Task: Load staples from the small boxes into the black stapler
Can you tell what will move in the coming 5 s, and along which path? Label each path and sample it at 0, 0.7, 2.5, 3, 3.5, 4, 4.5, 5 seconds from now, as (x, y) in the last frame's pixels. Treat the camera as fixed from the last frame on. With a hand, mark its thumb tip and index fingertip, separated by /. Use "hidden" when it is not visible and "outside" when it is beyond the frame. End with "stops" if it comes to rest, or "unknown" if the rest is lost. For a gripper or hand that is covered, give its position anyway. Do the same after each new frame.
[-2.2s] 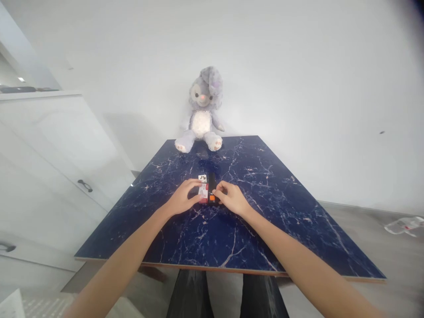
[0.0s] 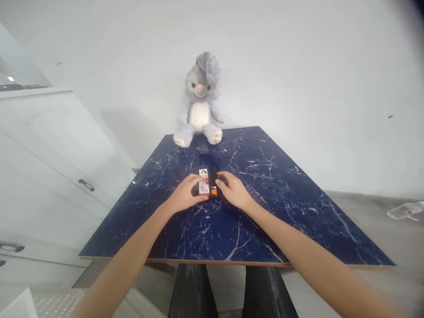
black stapler with orange tip: (213, 182) (216, 181) (287, 162) stops
small red and white staple box: (203, 186) (206, 184) (275, 164) stops
long printed white and red box: (203, 174) (207, 174) (269, 158) stops
left hand: (207, 196)/(206, 180) (211, 198)/(203, 169) (198, 171)/(196, 164) (198, 170)/(197, 165) (211, 174)/(214, 167) (207, 167)/(207, 175) (201, 170)/(197, 177) (202, 170)/(195, 178)

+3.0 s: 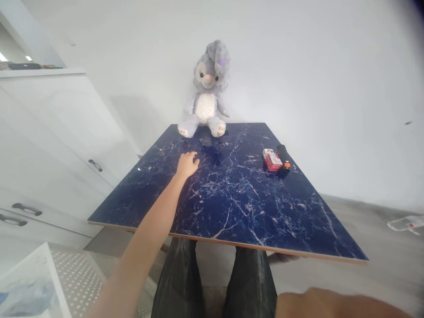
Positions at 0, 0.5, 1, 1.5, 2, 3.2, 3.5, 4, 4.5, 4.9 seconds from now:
black stapler with orange tip: (284, 159) (284, 159) (284, 159) (284, 159) (284, 159) (284, 159) (284, 159) (282, 155) (211, 155) (169, 157)
small red and white staple box: (274, 161) (274, 161) (274, 161) (274, 161) (274, 161) (274, 161) (274, 161) (269, 161) (204, 162) (164, 160)
long printed white and red box: (269, 155) (269, 155) (269, 155) (269, 155) (269, 155) (269, 155) (269, 155) (267, 155) (203, 156) (169, 154)
left hand: (198, 160)/(197, 154) (210, 164)/(213, 158) (206, 157)/(206, 165) (200, 160)/(196, 165) (201, 159)/(193, 166) (207, 164)/(198, 167) (205, 159)/(200, 168) (197, 165)/(190, 172) (171, 160)/(169, 166) (156, 156)/(162, 158)

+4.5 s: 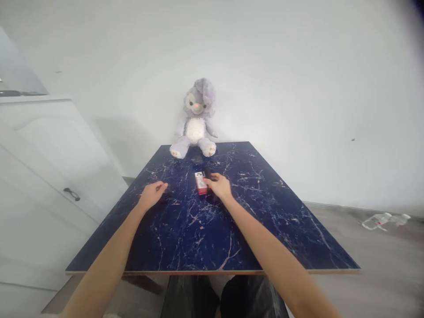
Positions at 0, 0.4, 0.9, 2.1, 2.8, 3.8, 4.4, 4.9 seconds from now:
black stapler with orange tip: (209, 178) (167, 183) (167, 186) (173, 189) (173, 189) (173, 189) hidden hidden
small red and white staple box: (201, 184) (160, 184) (160, 185) (152, 177) (159, 178) (177, 186) (178, 183) (180, 184)
long printed white and red box: (199, 177) (164, 177) stops
left hand: (168, 185)/(166, 191) (152, 182)/(158, 183) (157, 185)/(159, 182) (153, 182)/(149, 177) (156, 179)/(155, 175) (170, 188)/(171, 185) (171, 186)/(172, 182) (173, 190)/(175, 184)
right hand: (206, 179)/(210, 176) (173, 184)/(180, 171) (174, 192)/(176, 176) (198, 184)/(193, 182) (205, 187)/(202, 186) (191, 183)/(186, 181) stops

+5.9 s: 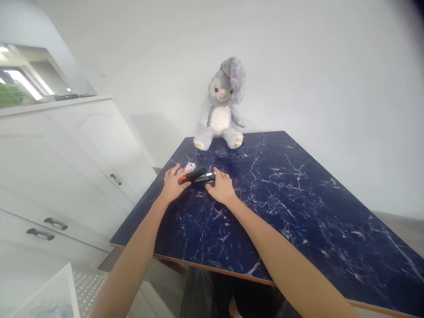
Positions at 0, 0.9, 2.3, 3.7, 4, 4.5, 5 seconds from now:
small red and white staple box: (179, 172) (171, 175) (179, 173) (196, 180) stops
small red and white staple box: (164, 180) (164, 180) (164, 180) (164, 180) (164, 180) (171, 180) (174, 176)
left hand: (189, 182)/(188, 174) (172, 178)/(171, 170) (179, 174)/(175, 164) (192, 181)/(190, 170) (186, 177)/(185, 166) (175, 181)/(176, 175) (182, 174)/(183, 167)
right hand: (209, 184)/(215, 167) (206, 184)/(205, 170) (204, 189)/(202, 181) (204, 189)/(203, 179) (204, 189)/(202, 181) stops

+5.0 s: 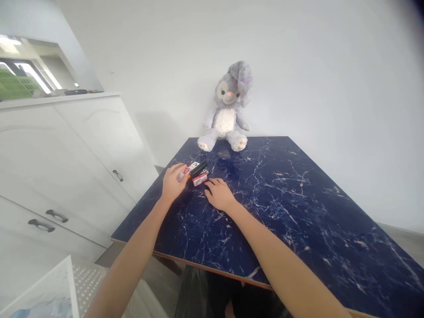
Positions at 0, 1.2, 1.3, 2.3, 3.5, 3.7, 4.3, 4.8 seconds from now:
black stapler with orange tip: (197, 170) (206, 171) (227, 180) (243, 186) (241, 191) stops
small red and white staple box: (200, 179) (208, 178) (226, 189) (244, 204) (241, 189) (241, 187) (232, 184) (231, 181)
small red and white staple box: (182, 174) hidden hidden (227, 194) stops
long printed white and red box: (193, 166) (223, 174) (228, 175) (249, 176) stops
left hand: (186, 174)/(187, 166) (209, 181)/(209, 169) (225, 195)/(229, 180) (226, 185)/(230, 182) (226, 184)/(231, 181) (231, 186)/(234, 179) (225, 182)/(225, 177) (225, 178)/(222, 176)
right hand: (207, 189)/(205, 185) (225, 181)/(228, 167) (241, 185)/(240, 168) (255, 194)/(250, 178) (249, 197)/(243, 186) (251, 194)/(245, 182) (246, 193)/(243, 179) (253, 188)/(244, 183)

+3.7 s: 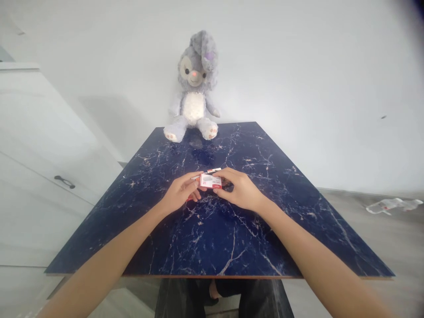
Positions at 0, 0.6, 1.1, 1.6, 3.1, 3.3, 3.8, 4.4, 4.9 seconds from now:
small red and white staple box: (210, 182) (201, 179) (199, 177) (198, 177) (209, 196) stops
left hand: (199, 182)/(203, 174) (192, 178)/(193, 172) (192, 175)/(189, 172) (192, 176)/(189, 172) (204, 195)/(207, 192) (204, 194)/(206, 190) (200, 188)/(203, 186) (198, 186)/(203, 185) (199, 189)/(199, 175)
right hand: (220, 189)/(212, 177) (215, 188)/(211, 173) (221, 182)/(212, 178) (217, 186)/(218, 188) (239, 166)/(237, 165) (235, 171)/(234, 168) (233, 180)/(231, 177) (233, 180)/(231, 175) (222, 189)/(225, 161)

